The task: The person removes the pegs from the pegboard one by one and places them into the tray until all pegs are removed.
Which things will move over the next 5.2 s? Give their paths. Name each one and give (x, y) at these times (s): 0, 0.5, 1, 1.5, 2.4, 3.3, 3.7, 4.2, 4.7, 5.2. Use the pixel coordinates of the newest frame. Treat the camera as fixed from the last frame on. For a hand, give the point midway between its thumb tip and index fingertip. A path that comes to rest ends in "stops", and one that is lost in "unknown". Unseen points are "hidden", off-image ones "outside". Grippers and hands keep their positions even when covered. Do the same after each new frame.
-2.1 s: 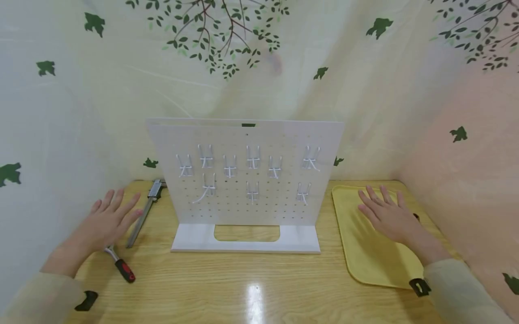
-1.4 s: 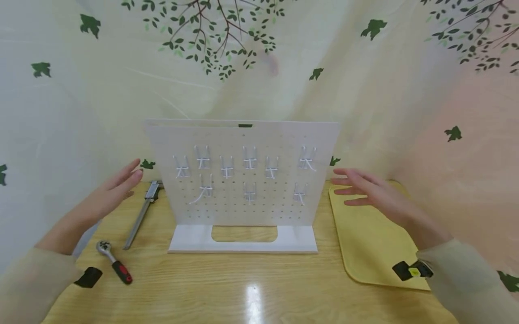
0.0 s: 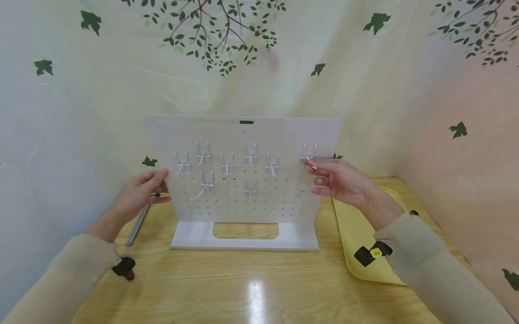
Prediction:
white pegboard hook: (308, 157) (307, 157) (310, 151) (334, 139) (351, 176) (342, 192) stops
right hand: (307, 164) (307, 163) (308, 159) (332, 148) (350, 179) (340, 195) (339, 196) (342, 196) (342, 196) (332, 188)

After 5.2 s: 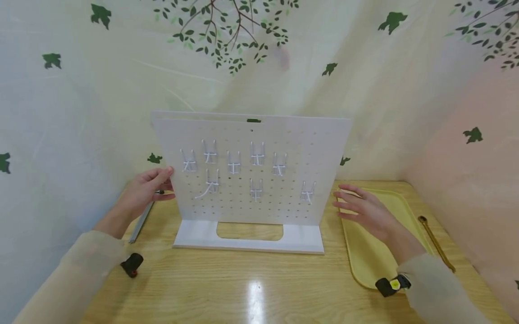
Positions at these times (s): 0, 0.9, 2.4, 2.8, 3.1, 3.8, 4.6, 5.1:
white pegboard hook: (307, 192) (307, 192) (310, 191) (314, 189) (324, 186) (370, 180) (381, 187) (379, 191)
right hand: (339, 191) (309, 199) (304, 200) (309, 201) (320, 199) (361, 189) (377, 194) (373, 197)

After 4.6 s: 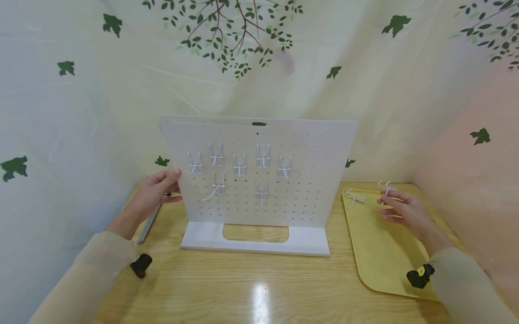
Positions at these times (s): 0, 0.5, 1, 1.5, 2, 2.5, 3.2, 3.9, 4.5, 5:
white pegboard hook: (387, 189) (385, 193) (379, 197) (377, 199) stops
right hand: (383, 196) (379, 199) (374, 203) (375, 204) (375, 204) (380, 204) (382, 208) (339, 197) (305, 188) (283, 178)

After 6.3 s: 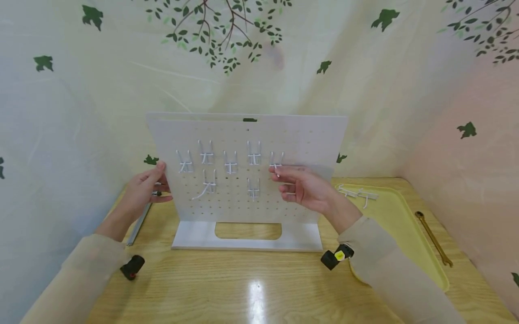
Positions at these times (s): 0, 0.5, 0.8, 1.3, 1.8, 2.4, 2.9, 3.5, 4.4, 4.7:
white pegboard hook: (277, 165) (277, 164) (284, 169) (312, 176) (340, 190) (353, 199) (376, 194) (389, 196) stops
right hand: (273, 171) (274, 174) (282, 179) (308, 187) (339, 201) (352, 208) (374, 201) (385, 201) stops

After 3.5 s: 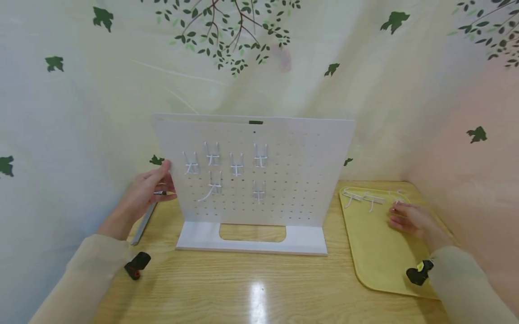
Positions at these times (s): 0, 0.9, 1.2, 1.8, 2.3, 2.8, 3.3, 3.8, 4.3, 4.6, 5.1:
right hand: (392, 205) (390, 209) (390, 208) (391, 209) (391, 205) (366, 185) (300, 176) (264, 164) (260, 162) stops

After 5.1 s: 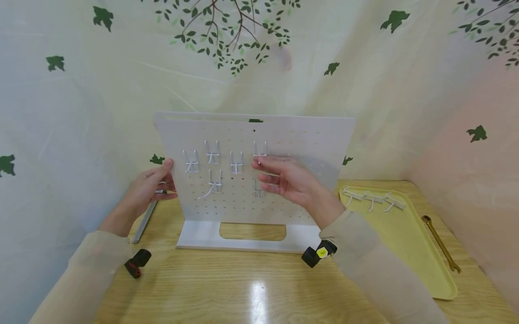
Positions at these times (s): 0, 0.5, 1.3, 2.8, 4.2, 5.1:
white pegboard hook: (259, 155) (260, 155) (265, 156) (356, 186) (359, 211) (358, 211)
right hand: (257, 161) (257, 161) (261, 166) (355, 197) (357, 219) (358, 221)

